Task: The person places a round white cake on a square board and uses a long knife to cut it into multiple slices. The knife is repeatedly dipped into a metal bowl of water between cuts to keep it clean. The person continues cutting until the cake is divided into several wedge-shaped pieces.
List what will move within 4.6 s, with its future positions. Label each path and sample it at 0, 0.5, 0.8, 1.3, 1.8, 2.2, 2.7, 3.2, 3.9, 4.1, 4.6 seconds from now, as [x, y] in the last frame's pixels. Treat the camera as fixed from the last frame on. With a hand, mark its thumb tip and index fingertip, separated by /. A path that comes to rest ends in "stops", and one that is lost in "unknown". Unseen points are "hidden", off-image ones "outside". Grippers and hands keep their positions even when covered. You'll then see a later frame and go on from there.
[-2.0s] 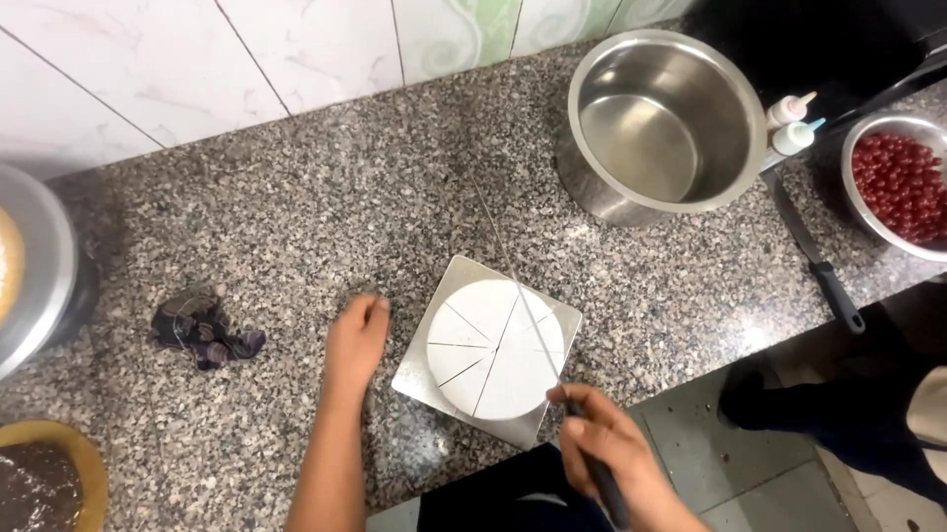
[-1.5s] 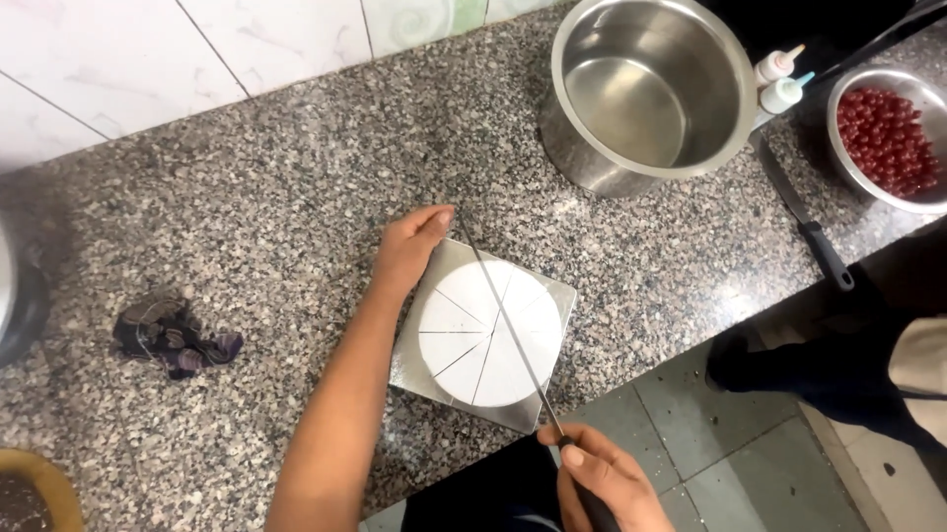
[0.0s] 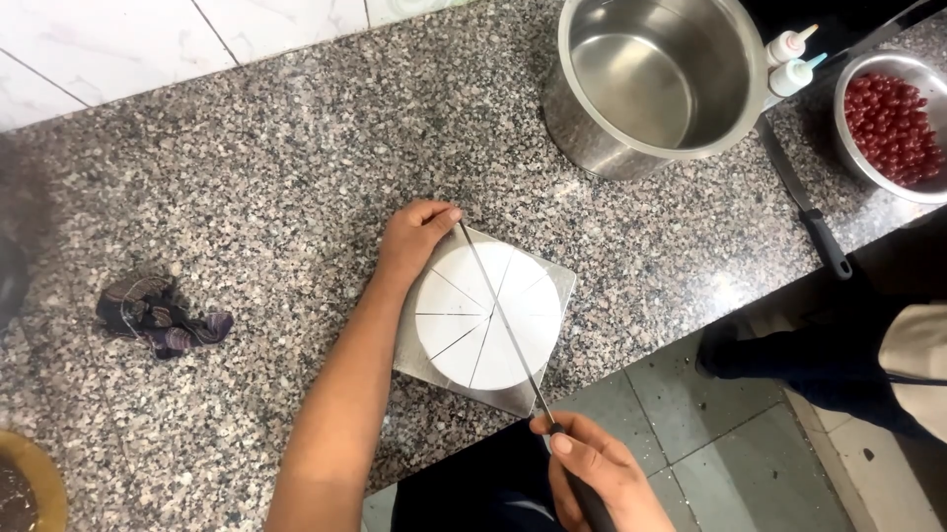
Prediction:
long knife with black handle: [528, 374] [529, 377] [529, 380] [528, 383] [528, 386] [526, 387] stops
left hand: [458, 215]/[454, 212] [458, 218]/[455, 214] [459, 222]/[455, 219] [461, 226]/[457, 222] [460, 229]/[456, 225] [461, 233]/[457, 227] stops
right hand: [559, 437]/[533, 429] [560, 440]/[535, 434] [561, 444]/[534, 437] [562, 449]/[534, 444] [561, 453]/[534, 448] [560, 453]/[533, 449] [557, 455]/[531, 453] [552, 454]/[528, 453] stops

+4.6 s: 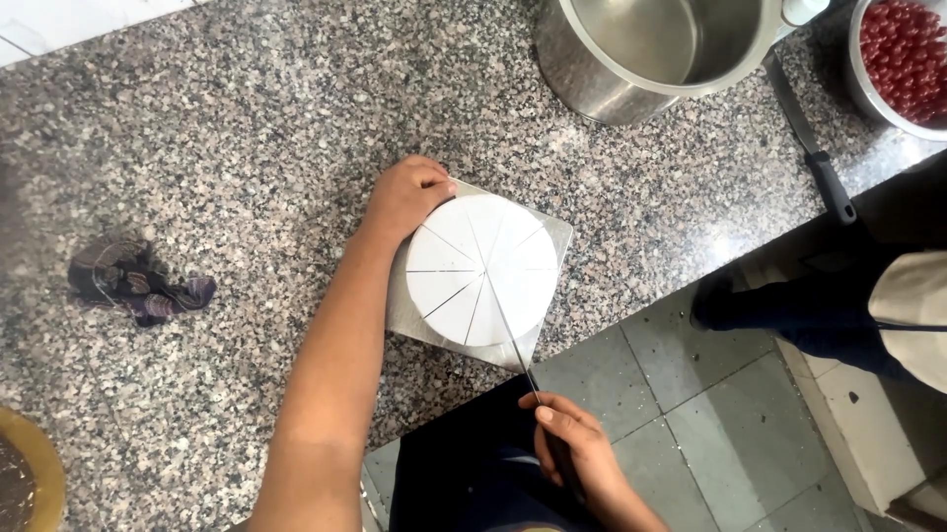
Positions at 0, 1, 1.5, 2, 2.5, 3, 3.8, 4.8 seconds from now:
left hand: [453, 190]/[447, 185] [327, 289]/[337, 285] [356, 375]/[364, 368] [361, 375]/[367, 369] [360, 375]/[368, 369] [360, 373]/[367, 367] [364, 379]/[369, 373] [384, 386]/[379, 384]
right hand: [544, 407]/[521, 404] [543, 410]/[522, 400] [539, 404]/[524, 417] [536, 401]/[523, 416] [535, 397]/[521, 412] [533, 394]/[519, 407] [525, 389]/[513, 407] [527, 402]/[517, 427]

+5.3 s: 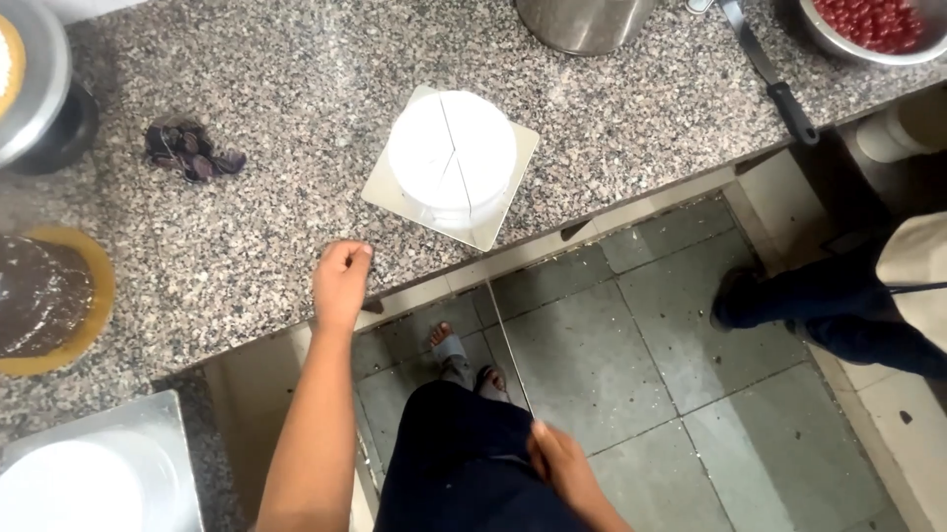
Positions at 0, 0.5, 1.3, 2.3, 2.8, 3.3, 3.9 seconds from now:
long knife with black handle: [518, 377] [585, 374] [574, 341] hidden hidden [544, 243] [490, 169]
round white cake on square board: [451, 155] [451, 155] [451, 155] [327, 136] [222, 43] [243, 52] [243, 52]
dark crumpled cloth: [189, 152] [189, 152] [189, 152] [189, 152] [189, 152] [143, 167] [259, 222]
left hand: [366, 250]/[364, 251] [390, 264]/[388, 264] [456, 259]/[463, 254] [324, 219]/[325, 216] [277, 102]/[280, 102] [216, 167]/[166, 140] [172, 199]/[162, 199]
right hand: [542, 425]/[537, 457] [614, 446]/[631, 442] [615, 394]/[612, 418] unknown

